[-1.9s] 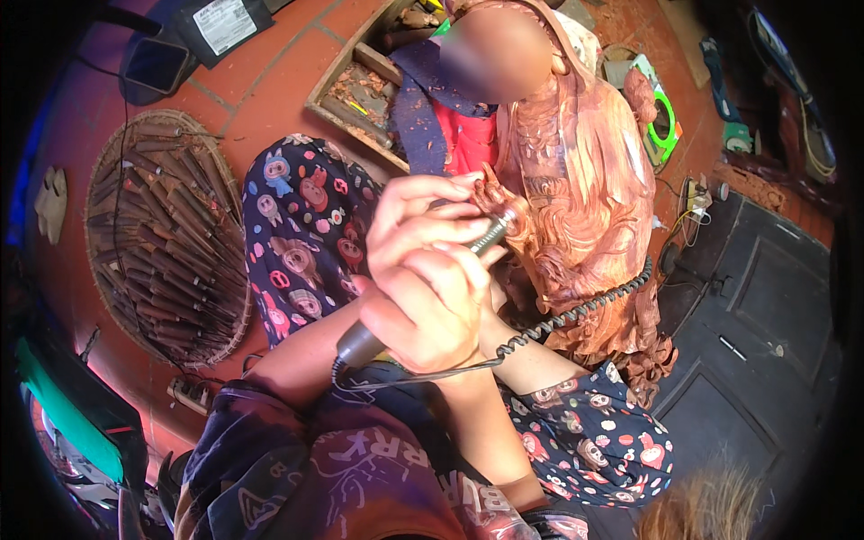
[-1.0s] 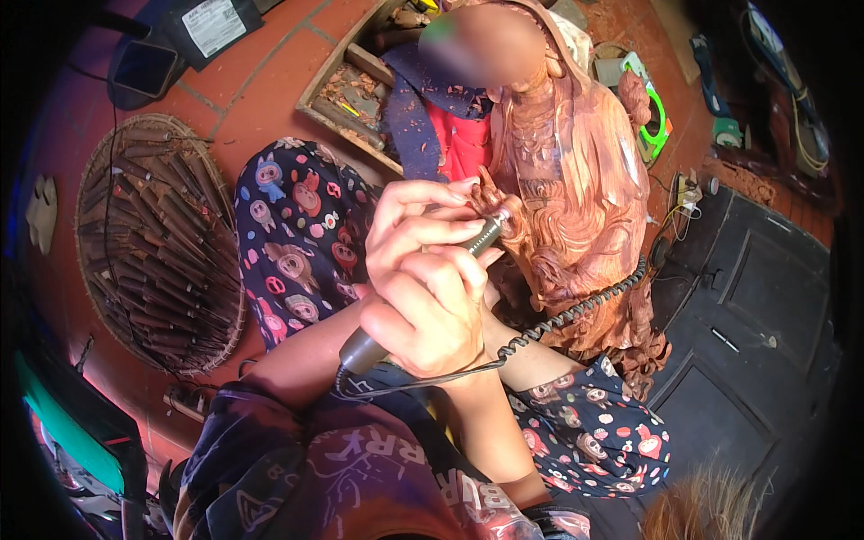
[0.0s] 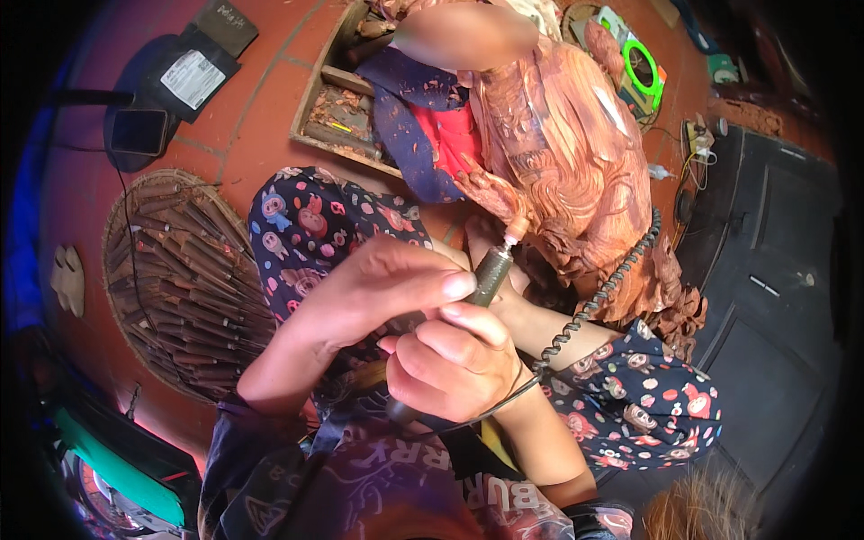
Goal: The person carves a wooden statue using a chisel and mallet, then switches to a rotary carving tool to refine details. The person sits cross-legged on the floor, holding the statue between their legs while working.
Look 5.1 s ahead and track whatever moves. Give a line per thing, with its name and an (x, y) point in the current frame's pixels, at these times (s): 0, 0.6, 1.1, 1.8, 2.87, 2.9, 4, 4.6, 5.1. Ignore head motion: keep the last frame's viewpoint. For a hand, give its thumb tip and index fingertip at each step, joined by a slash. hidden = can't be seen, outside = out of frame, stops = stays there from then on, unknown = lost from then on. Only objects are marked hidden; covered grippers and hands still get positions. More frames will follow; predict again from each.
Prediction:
dark green rotary carving tool with coiled cord: (456, 328) (449, 280) (442, 275) (455, 295) (470, 311) (475, 313) (442, 285) (438, 281) (446, 289)
left hand: (457, 275)/(459, 300) (467, 240)/(471, 253) (458, 228)/(461, 245) (469, 227)/(467, 253) (477, 231)/(473, 258) (482, 236)/(478, 262) (458, 220)/(465, 239) (454, 205)/(465, 232) (446, 207)/(458, 229)
right hand: (402, 351)/(406, 372) (405, 318)/(401, 312) (402, 318)/(395, 308) (417, 359)/(409, 342) (423, 371)/(421, 354) (427, 371)/(428, 355) (397, 340)/(399, 322) (392, 348)/(407, 337) (419, 362)/(430, 340)

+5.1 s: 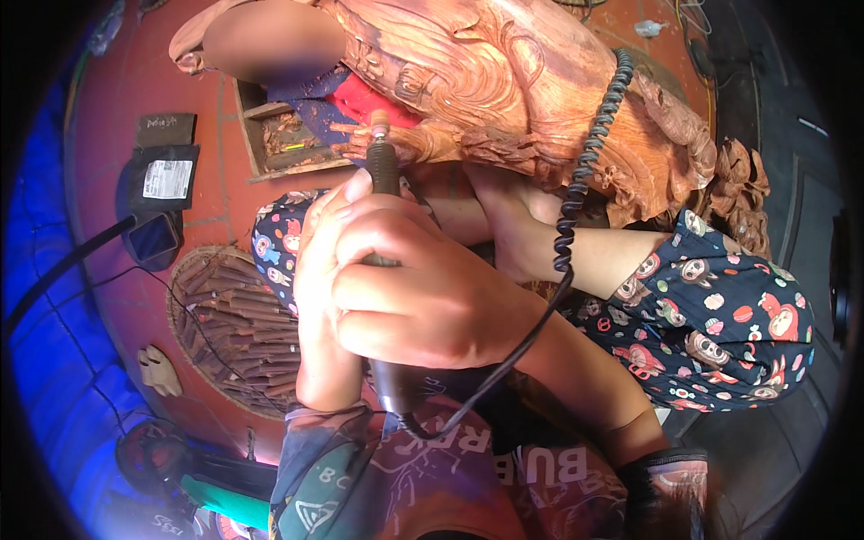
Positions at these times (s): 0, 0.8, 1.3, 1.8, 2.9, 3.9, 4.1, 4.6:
dark green rotary carving tool with coiled cord: (387, 267) (423, 282) (357, 247) (352, 275) (317, 139) (342, 248) (357, 254) (419, 263)
left hand: (366, 182)/(394, 195) (403, 205)/(408, 215) (413, 176)/(376, 151) (418, 195)/(376, 163) (389, 129)/(374, 91) (405, 208)/(349, 156) (403, 188)/(358, 162) (450, 190)/(426, 183)
right hand: (372, 353)/(371, 329) (389, 352)/(394, 336) (320, 297)/(313, 278) (293, 290)/(295, 265) (261, 119)/(266, 79) (286, 316)/(283, 291) (319, 317)/(314, 304) (384, 316)/(384, 311)

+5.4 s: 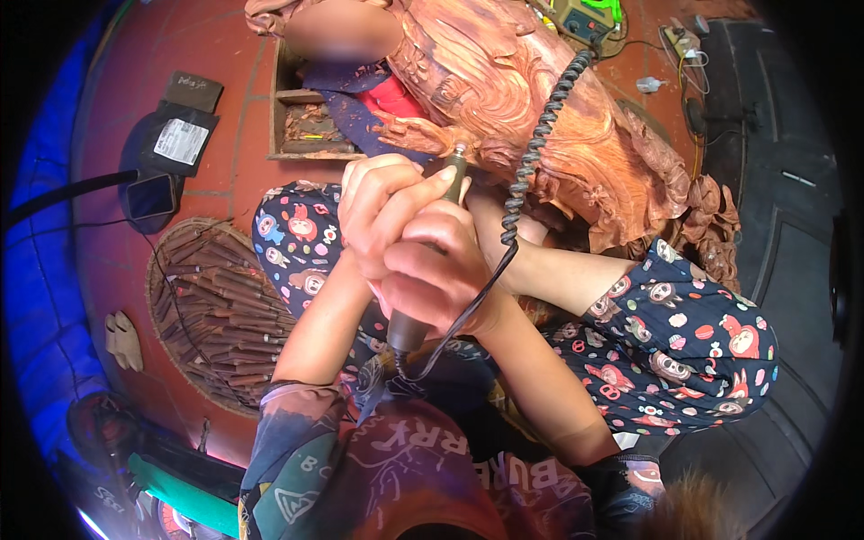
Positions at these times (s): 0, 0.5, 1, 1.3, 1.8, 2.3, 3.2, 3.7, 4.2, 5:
dark green rotary carving tool with coiled cord: (431, 247) (454, 260) (461, 260) (438, 245) (455, 284) (497, 272) (534, 240) (542, 222) (539, 207) (513, 263)
left hand: (448, 188)/(439, 177) (457, 207)/(462, 178) (456, 206)/(454, 177) (434, 186)/(423, 153) (453, 250)/(444, 225) (463, 223)/(493, 231) (464, 206)/(501, 221) (488, 197)/(518, 220) (470, 183)/(504, 211) (478, 216)/(500, 217)
right hand: (386, 299)/(398, 290) (402, 307)/(429, 297) (403, 315)/(434, 303) (389, 325)/(416, 295) (435, 371)/(444, 350) (493, 312)/(481, 257) (509, 274)/(507, 203) (540, 281)/(536, 198) (536, 258)/(527, 163) (487, 312)/(492, 251)

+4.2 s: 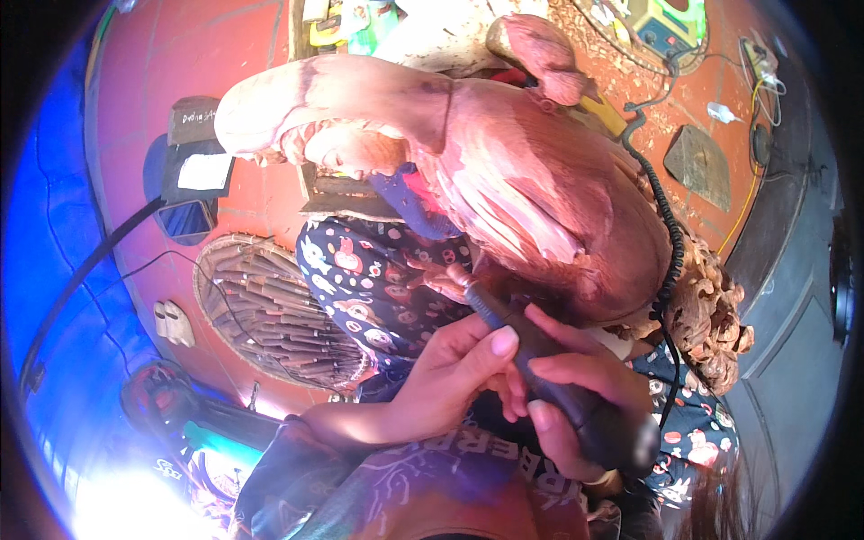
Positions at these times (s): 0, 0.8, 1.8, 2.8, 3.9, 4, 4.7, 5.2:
dark green rotary carving tool with coiled cord: (545, 373) (521, 385) (457, 389) (389, 303) (413, 297) (391, 296) (415, 291) (421, 331)
left hand: (494, 332)/(524, 341) (499, 344)/(524, 320) (415, 360)/(411, 339) (447, 266)/(412, 256) (456, 267)/(426, 259) (442, 271)/(411, 266) (424, 268)/(392, 276) (459, 282)/(420, 275)
right hand: (528, 416)/(539, 362) (492, 416)/(502, 388) (445, 406)/(436, 407) (363, 331)/(364, 325) (370, 312)/(371, 302) (357, 315)/(358, 306) (363, 322)/(363, 309) (381, 374)/(382, 370)

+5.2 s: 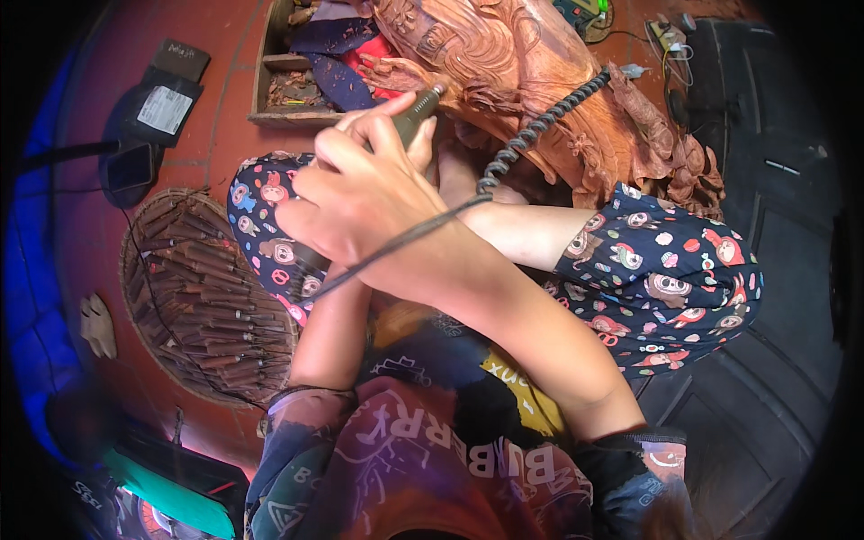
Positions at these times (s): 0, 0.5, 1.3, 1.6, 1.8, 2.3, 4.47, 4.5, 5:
dark green rotary carving tool with coiled cord: (371, 165) (370, 182) (390, 166) (411, 210) (378, 228) (348, 127) (385, 191) (385, 191) (434, 198)
left hand: (411, 121)/(373, 109) (419, 117)/(383, 97) (438, 109)/(407, 79) (446, 158)/(424, 132) (429, 164)/(389, 141) (413, 109)/(401, 86) unknown
right hand: (318, 227)/(320, 217) (324, 250)/(326, 235) (347, 251)/(345, 238) (370, 273)/(367, 260) (336, 296)/(331, 286) (301, 178)/(299, 160) (347, 261)/(345, 251) (346, 264)/(344, 256) (391, 259)/(387, 248)

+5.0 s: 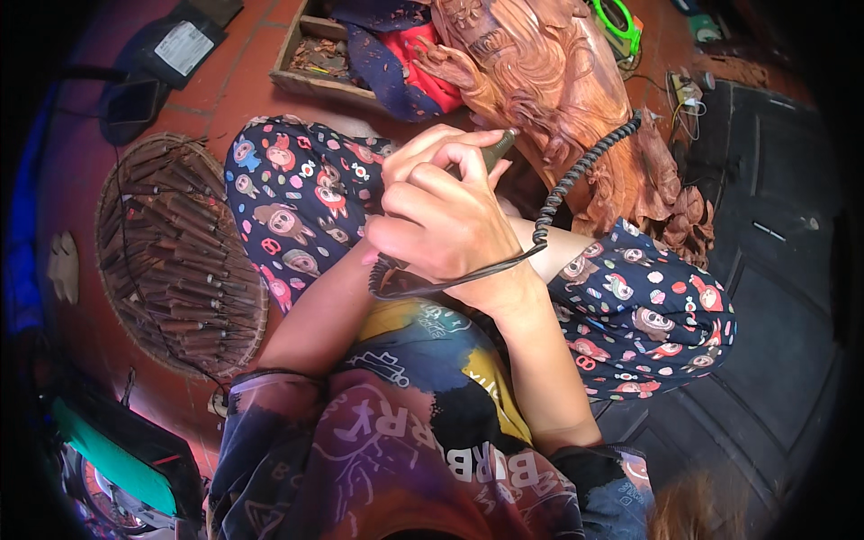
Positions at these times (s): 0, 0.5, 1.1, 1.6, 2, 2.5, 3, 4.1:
dark green rotary carving tool with coiled cord: (448, 196) (391, 175) (386, 127) (385, 127) (509, 209) (595, 12) outside (567, 25)
right hand: (392, 249)/(392, 237) (324, 239)/(334, 234) (420, 125)/(429, 100) (373, 142)/(379, 133) (419, 207)/(459, 141) outside/(593, 5) outside (546, 7)/(566, 16)

